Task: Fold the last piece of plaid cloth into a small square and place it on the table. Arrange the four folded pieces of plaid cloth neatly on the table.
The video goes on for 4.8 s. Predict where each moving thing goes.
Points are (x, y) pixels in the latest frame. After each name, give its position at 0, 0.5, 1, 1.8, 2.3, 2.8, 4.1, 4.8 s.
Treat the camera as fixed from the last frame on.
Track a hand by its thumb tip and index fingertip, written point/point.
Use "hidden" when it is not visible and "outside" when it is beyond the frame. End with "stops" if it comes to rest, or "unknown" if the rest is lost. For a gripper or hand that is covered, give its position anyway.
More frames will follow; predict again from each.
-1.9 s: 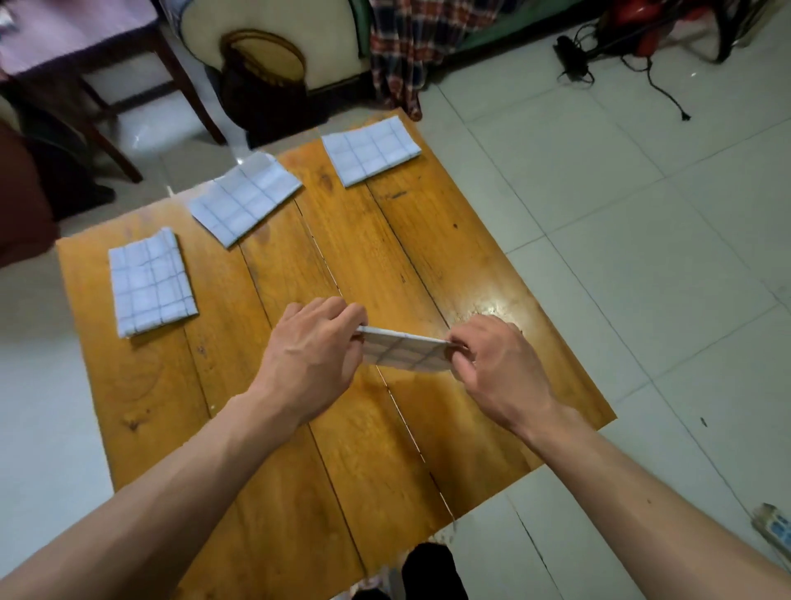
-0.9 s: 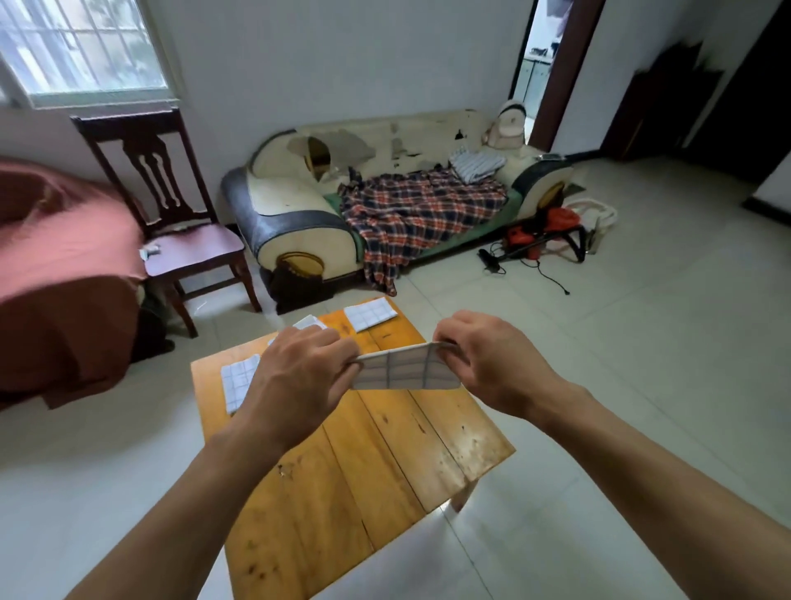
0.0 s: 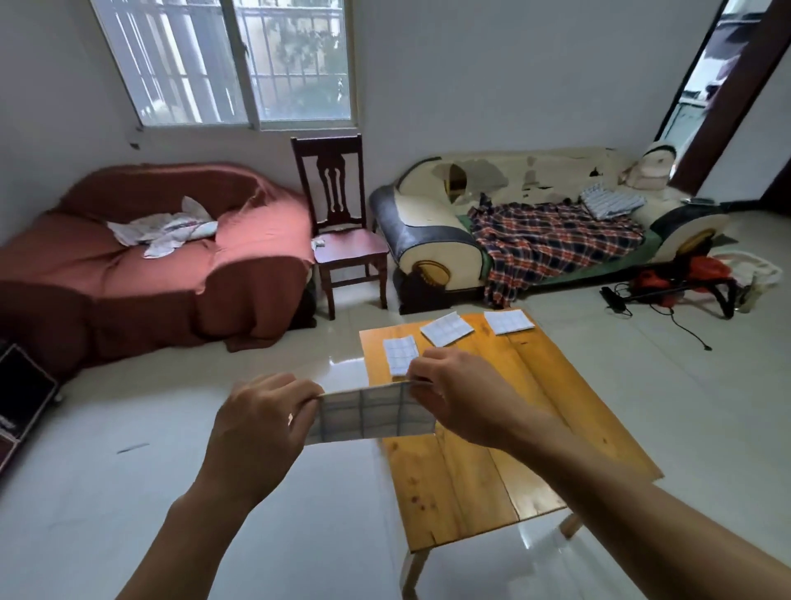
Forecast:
folded white plaid cloth: (368, 413) (286, 380) (303, 303) (363, 283) (417, 281) (426, 286) (431, 309) (424, 340)
left hand: (314, 399)/(317, 405) (228, 359)/(234, 364) (263, 277)/(263, 278) (347, 252)/(344, 252) (414, 252)/(410, 249) (430, 271)/(428, 267) (445, 291)/(447, 287) (455, 338)/(457, 340)
right hand: (406, 383)/(406, 384) (307, 350)/(311, 352) (323, 282)/(323, 284) (377, 270)/(376, 273) (423, 276)/(425, 279) (430, 274)/(429, 278) (423, 308)/(422, 307) (424, 342)/(421, 347)

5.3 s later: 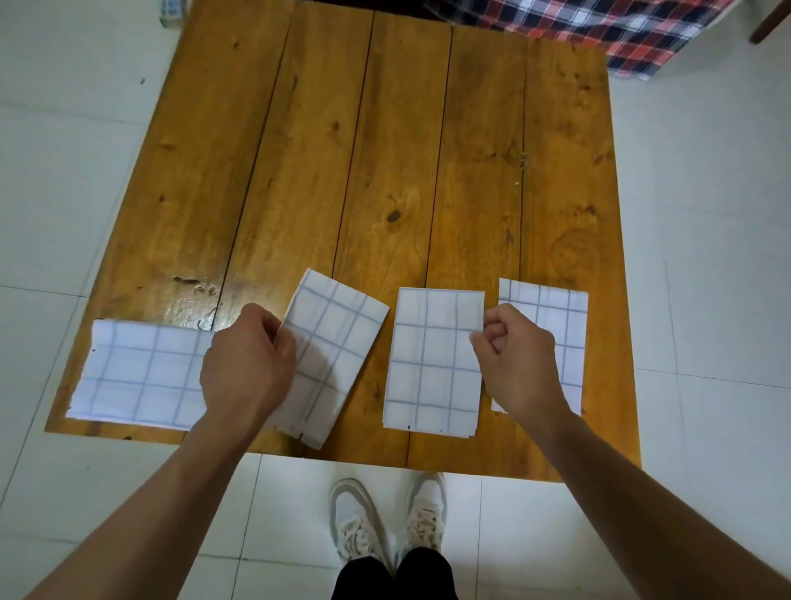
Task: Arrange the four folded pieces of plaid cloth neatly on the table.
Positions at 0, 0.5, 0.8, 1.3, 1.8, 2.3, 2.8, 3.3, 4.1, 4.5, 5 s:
folded white plaid cloth: (325, 356) (332, 363) (325, 357) (325, 357) (325, 357) (325, 357) (325, 357) (320, 341) (322, 314) stops
folded white plaid cloth: (147, 374) (147, 374) (147, 374) (147, 374) (160, 377) (188, 343) (191, 345) (200, 336) (211, 306) stops
left hand: (282, 325)/(276, 330) (280, 356)/(269, 350) (238, 365)/(224, 355) (148, 356)/(164, 316) (171, 334)/(175, 324) (166, 316)/(163, 322) (165, 364)/(157, 313) (195, 395)/(207, 347) (220, 360)/(223, 311) (229, 357)/(224, 303) (237, 348)/(234, 300)
right hand: (473, 331)/(475, 320) (429, 335)/(436, 306) (371, 349)/(376, 320) (189, 380)/(210, 341) (190, 368)/(215, 322) (213, 334)/(222, 304) (274, 389)/(294, 344) (286, 399)/(298, 339) (290, 370)/(297, 313) (289, 374)/(296, 317) (325, 380)/(338, 318)

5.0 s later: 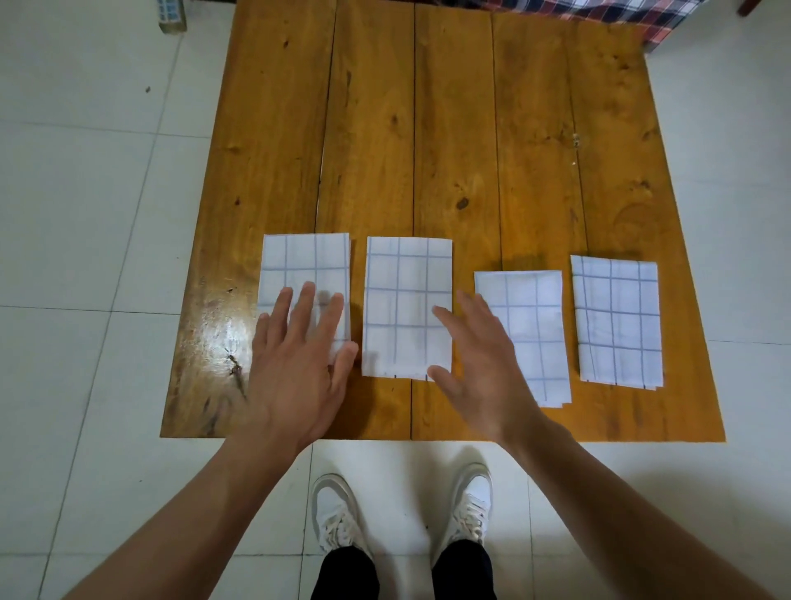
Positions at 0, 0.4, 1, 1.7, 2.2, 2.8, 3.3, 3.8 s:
folded white plaid cloth: (524, 336) (524, 336) (508, 306) (505, 306) (511, 302) stops
folded white plaid cloth: (617, 322) (617, 322) (617, 322) (617, 322) (617, 322) (607, 309) (593, 308) (596, 307)
left hand: (350, 339)/(334, 294) (434, 365)/(426, 317) (440, 357)/(439, 316) (439, 358)/(437, 317) (513, 352)/(502, 310) (536, 348)/(530, 312) (541, 348)/(530, 305) (541, 346)/(531, 302)
right hand: (428, 364)/(435, 304) (518, 406)/(519, 341) (496, 360)/(500, 306) (491, 362)/(498, 308) (584, 367)/(592, 320) (597, 359)/(603, 312) (587, 360)/(591, 314) (576, 353)/(585, 310)

